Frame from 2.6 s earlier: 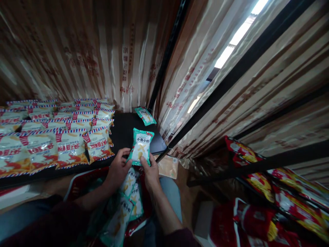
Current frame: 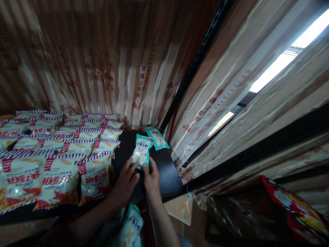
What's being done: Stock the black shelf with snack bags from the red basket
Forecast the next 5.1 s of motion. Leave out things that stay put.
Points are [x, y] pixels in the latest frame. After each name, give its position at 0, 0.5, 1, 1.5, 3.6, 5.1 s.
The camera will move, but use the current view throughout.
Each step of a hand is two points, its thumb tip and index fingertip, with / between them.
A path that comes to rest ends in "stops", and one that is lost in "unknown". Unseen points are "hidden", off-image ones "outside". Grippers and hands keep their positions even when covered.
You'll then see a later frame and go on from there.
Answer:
teal and white snack bag: [141, 151] [137, 138] [132, 132] [129, 130] [126, 128] [126, 128]
left hand: [137, 174]/[138, 163] [138, 152]/[135, 146] [133, 143]/[131, 139] [130, 141]/[129, 137] [134, 149]/[135, 147] outside
right hand: [145, 164]/[147, 156] [142, 145]/[143, 140] [137, 138]/[139, 133] [135, 135]/[135, 130] [137, 147]/[135, 140] unknown

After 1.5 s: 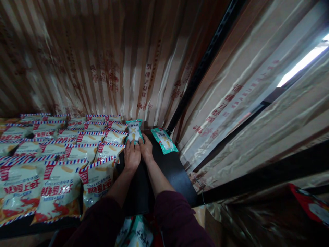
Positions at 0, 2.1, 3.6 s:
left hand: [136, 144]/[134, 140] [140, 153]/[141, 150] outside
right hand: [140, 138]/[140, 133] [143, 151]/[141, 143] unknown

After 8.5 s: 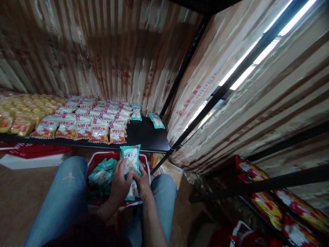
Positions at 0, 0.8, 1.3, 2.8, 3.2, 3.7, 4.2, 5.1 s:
teal and white snack bag: [130, 161] [129, 158] [130, 160] [142, 150] [144, 136] [143, 127] [142, 121] [139, 116]
left hand: [129, 171]/[127, 160] [132, 165]/[126, 157] [131, 166]/[125, 155] [138, 163]/[138, 149] [138, 152]/[140, 139] [141, 139]/[141, 129] [139, 131]/[139, 123] [139, 124]/[138, 120]
right hand: [132, 172]/[135, 161] [140, 171]/[135, 163] [140, 168]/[136, 163] [145, 152]/[145, 149] [148, 137]/[147, 136] [148, 127]/[149, 127] [146, 121]/[147, 121] [143, 117]/[143, 116]

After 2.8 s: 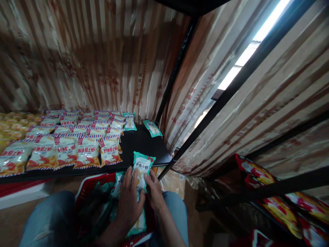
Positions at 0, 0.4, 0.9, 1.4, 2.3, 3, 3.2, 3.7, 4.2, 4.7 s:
teal and white snack bag: [141, 171] [141, 152] [139, 140] [136, 132] [132, 127] stops
left hand: [138, 189]/[136, 170] [136, 172]/[137, 156] [137, 154]/[136, 142] [135, 144]/[134, 135] [133, 136]/[132, 131] [132, 137]/[132, 131] stops
right hand: [145, 174]/[144, 168] [145, 153]/[144, 150] [144, 139]/[144, 138] [141, 132]/[141, 131] [137, 127]/[137, 126] [136, 126]/[137, 126] [135, 125]/[137, 127] stops

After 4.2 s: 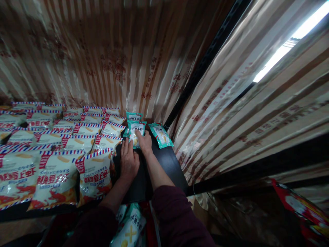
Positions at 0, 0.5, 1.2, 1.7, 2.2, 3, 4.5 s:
right hand: [137, 129]/[141, 132] [135, 128]/[140, 130] [135, 127]/[137, 127] [134, 127]/[141, 125] [133, 129]/[138, 127] [135, 137]/[141, 128] [137, 123]/[143, 120]

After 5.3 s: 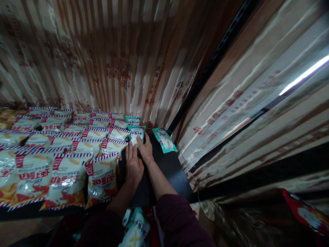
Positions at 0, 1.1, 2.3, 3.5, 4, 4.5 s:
left hand: [136, 158]/[137, 144] [137, 158]/[136, 144] [136, 156]/[136, 144] [136, 159]/[137, 146] [141, 163]/[145, 154] [131, 212]/[140, 196]
right hand: [139, 137]/[143, 132] [138, 141]/[146, 135] [137, 136]/[143, 127] [137, 138]/[145, 132] [142, 146]/[143, 141] [135, 190]/[129, 185]

